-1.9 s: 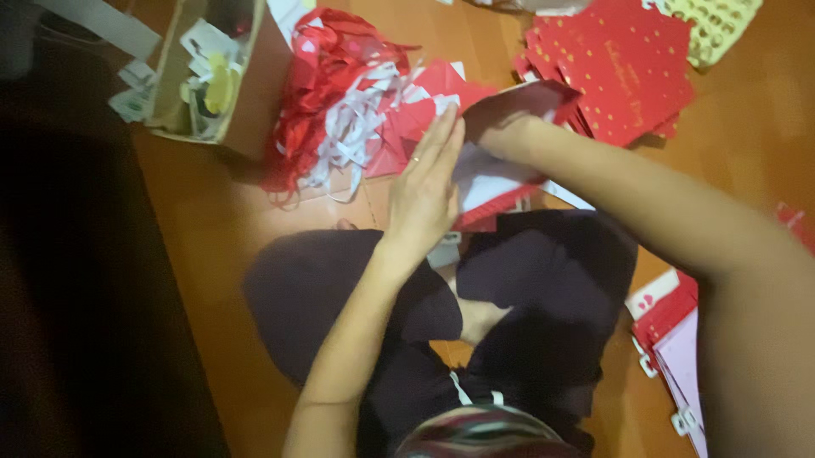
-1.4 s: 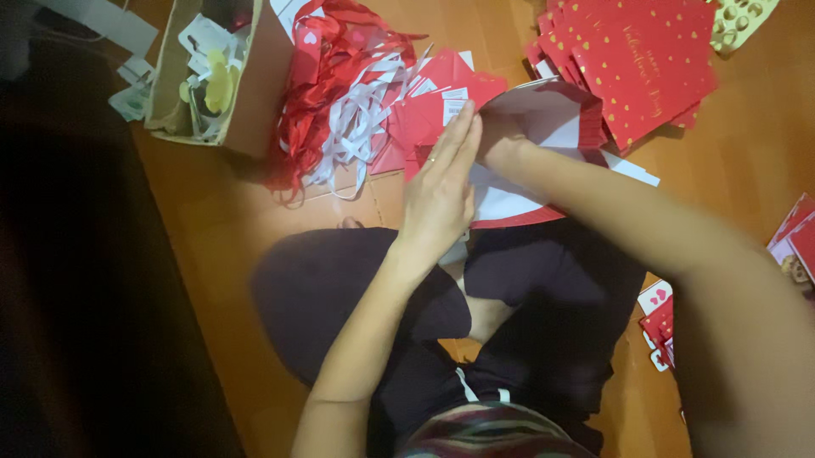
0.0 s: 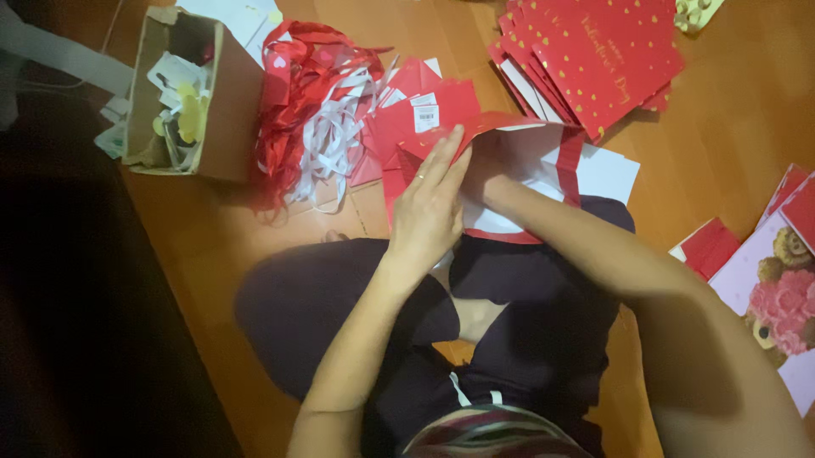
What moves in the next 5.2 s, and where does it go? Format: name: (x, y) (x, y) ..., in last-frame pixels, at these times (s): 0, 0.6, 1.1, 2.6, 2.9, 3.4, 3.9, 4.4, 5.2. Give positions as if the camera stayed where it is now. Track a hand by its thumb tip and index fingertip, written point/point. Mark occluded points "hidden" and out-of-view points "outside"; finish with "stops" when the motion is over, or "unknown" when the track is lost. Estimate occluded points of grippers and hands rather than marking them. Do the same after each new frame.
red Valentine's gift bag: (499, 172) (500, 175) (503, 175) (535, 172) (527, 170) (552, 142) (511, 134) (494, 141) (491, 146)
left hand: (447, 200)/(466, 147) (443, 202)/(466, 151) (446, 203)/(468, 149) (466, 194)/(478, 139) (454, 175)/(457, 139) (531, 196)/(546, 175) (501, 140)/(493, 136) (488, 143)/(480, 141) (485, 146)/(476, 145)
right hand: (449, 163)/(455, 135) (447, 164)/(453, 133) (444, 163)/(454, 144) (432, 201)/(433, 176) (456, 178)/(456, 166) (629, 86)/(573, 73) (544, 74)/(509, 85) (527, 79)/(504, 70) (513, 154)/(505, 113)

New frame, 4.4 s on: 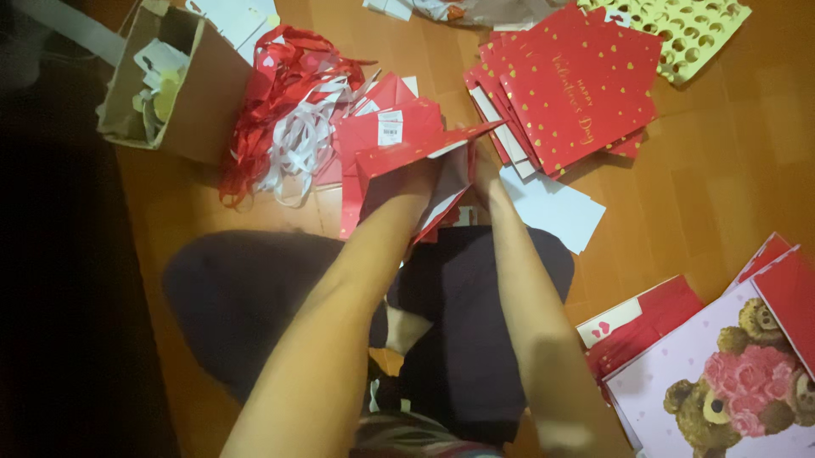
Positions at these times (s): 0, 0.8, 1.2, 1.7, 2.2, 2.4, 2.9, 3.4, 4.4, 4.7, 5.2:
red Valentine's gift bag: (414, 178) (413, 176) (419, 158) (412, 174) (408, 162) (409, 153) (401, 124) (593, 77) (566, 90) stops
red Valentine's gift bag: (385, 142) (385, 142) (385, 142) (385, 142) (385, 142) (385, 142) (385, 142) (389, 178) (388, 149) (420, 162) (392, 139)
left hand: (431, 179)/(427, 175) (423, 181)/(419, 179) (442, 173)/(437, 174) (330, 215)/(319, 141) (355, 191)/(361, 137) (364, 179)/(364, 145) (361, 158)/(340, 149) (385, 241)/(396, 184) (389, 180)/(390, 172) (404, 230)/(412, 209) (336, 170)/(335, 145)
right hand: (470, 125)/(453, 114) (452, 193)/(454, 154) (450, 179)/(447, 173) (445, 179)/(439, 171) (436, 184)/(433, 162) (432, 175)/(431, 155) (442, 154)/(450, 153) (599, 139)/(622, 134) (397, 196)/(394, 185) (404, 197)/(402, 187) (362, 198)/(358, 189)

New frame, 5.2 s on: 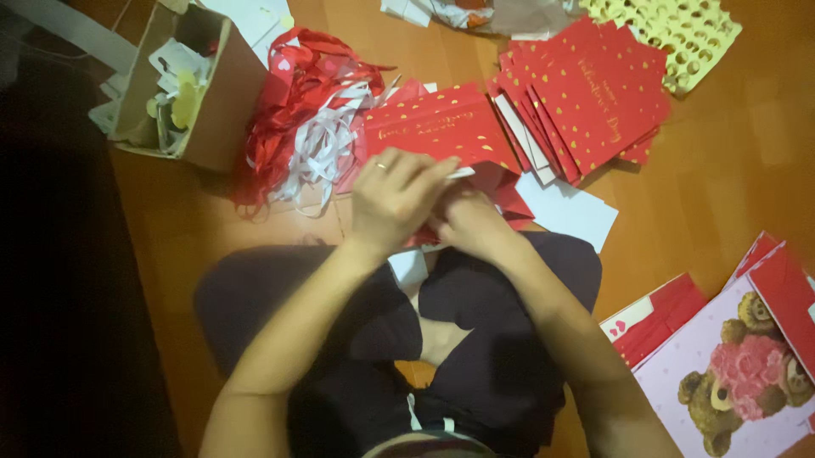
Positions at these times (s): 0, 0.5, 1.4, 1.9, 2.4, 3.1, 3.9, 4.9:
red Valentine's gift bag: (439, 146) (462, 149) (434, 194) (426, 210) (421, 226) (465, 183) (467, 196) (460, 164)
white cardboard insert: (568, 214) (568, 214) (586, 224) (589, 233) (480, 162) hidden hidden hidden
left hand: (442, 182)/(452, 157) (420, 167)/(436, 157) (409, 163)/(394, 162) (384, 180)/(378, 146) (383, 191)/(376, 141) (388, 217)/(399, 159) (392, 216)/(400, 155) (404, 183)/(378, 118)
right hand: (430, 207)/(425, 198) (576, 234)/(598, 197) (602, 266)/(627, 236) (620, 259)/(637, 238) (483, 221)/(498, 197) (459, 168)/(454, 155) (429, 172)/(439, 149) (540, 201)/(581, 151)

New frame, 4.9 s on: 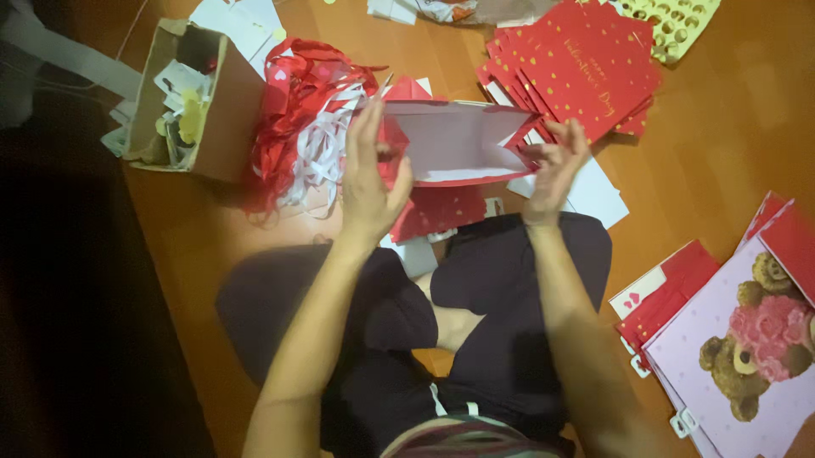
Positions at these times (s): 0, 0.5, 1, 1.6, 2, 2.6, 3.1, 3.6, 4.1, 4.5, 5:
red Valentine's gift bag: (458, 142) (451, 134) (439, 118) (447, 106) (428, 133) (590, 65) (572, 79) stops
red Valentine's gift bag: (436, 204) (436, 204) (436, 204) (436, 204) (436, 204) (430, 159) (427, 159) (415, 134) (404, 141) (420, 136) (421, 144)
left hand: (407, 166)/(377, 104) (427, 155)/(395, 92) (415, 149)/(388, 119) (412, 127)/(404, 127) (405, 144)/(376, 114) (430, 237)/(443, 182) (431, 222)/(446, 188) (426, 164)/(429, 152) (432, 172)/(438, 138) (445, 184)/(459, 151) (463, 210)/(481, 175)
right hand: (539, 171)/(576, 120) (482, 133)/(503, 91) (458, 146)/(469, 119) (473, 125)/(492, 102) (466, 142)/(490, 112) (612, 110)/(640, 87) (497, 127)/(537, 93) (441, 183)/(442, 171) (427, 204)/(432, 166) (416, 199)/(410, 166) (410, 172)/(410, 151)

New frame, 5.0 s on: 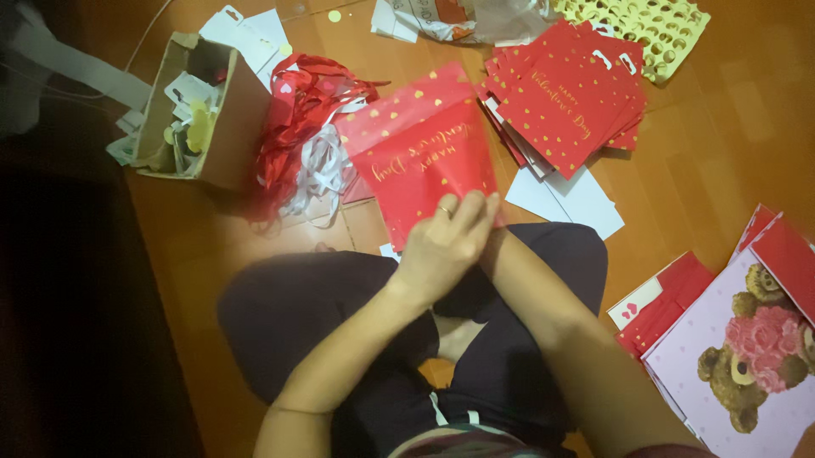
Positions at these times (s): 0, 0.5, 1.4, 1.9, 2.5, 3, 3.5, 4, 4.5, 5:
red Valentine's gift bag: (427, 159) (418, 184) (432, 174) (435, 171) (426, 194) (435, 191) (435, 189) (438, 192) (423, 193) (446, 170)
white cardboard insert: (583, 204) (583, 204) (574, 196) (639, 154) (446, 209) hidden hidden hidden hidden hidden
left hand: (469, 223)/(486, 189) (398, 166)/(406, 151) (413, 182)/(426, 167) (425, 197)/(430, 168) (395, 225)/(396, 157) (398, 250)/(384, 186) (391, 245)/(385, 183) (398, 242)/(398, 188) (383, 220)/(377, 186) (394, 204)/(350, 163)
right hand: (413, 186)/(413, 165) (455, 203)/(448, 189) (592, 225)/(616, 195) (621, 180)/(634, 158) (491, 199)/(479, 190) (450, 215)/(447, 201) (409, 185)/(409, 169) (407, 202)/(410, 185) (388, 215)/(386, 191) (563, 147)/(533, 119)

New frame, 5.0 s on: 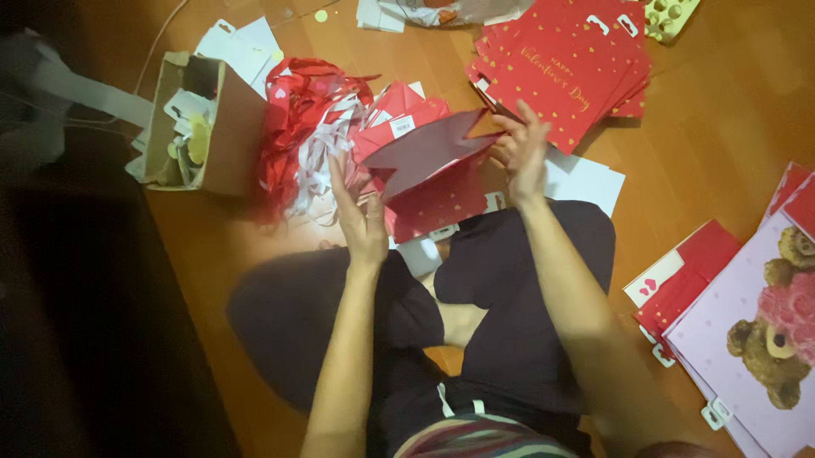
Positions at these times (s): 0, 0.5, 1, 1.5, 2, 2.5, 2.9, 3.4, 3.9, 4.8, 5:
red Valentine's gift bag: (427, 155) (421, 146) (409, 127) (405, 123) (577, 52) (565, 72) stops
red Valentine's gift bag: (433, 206) (433, 206) (433, 206) (433, 206) (436, 159) (433, 161) (419, 146) (415, 146) (414, 151) (437, 161) (439, 164)
left hand: (374, 194)/(330, 157) (346, 146)/(352, 129) (394, 160)/(357, 142) (387, 158)/(356, 149) (448, 215)/(443, 166) (454, 231)/(449, 186) (441, 175)/(435, 175) (437, 166)/(435, 167) (454, 199)/(441, 165) (454, 210)/(458, 197) (452, 219)/(458, 198)
right hand: (550, 118)/(520, 92) (495, 95)/(474, 81) (442, 140)/(461, 114) (452, 136)/(460, 108) (611, 94)/(630, 79) (527, 113)/(527, 98) (489, 135)/(486, 127) (483, 136)/(479, 130) (476, 138)/(477, 127) (425, 171)/(428, 161) (418, 171)/(423, 162)

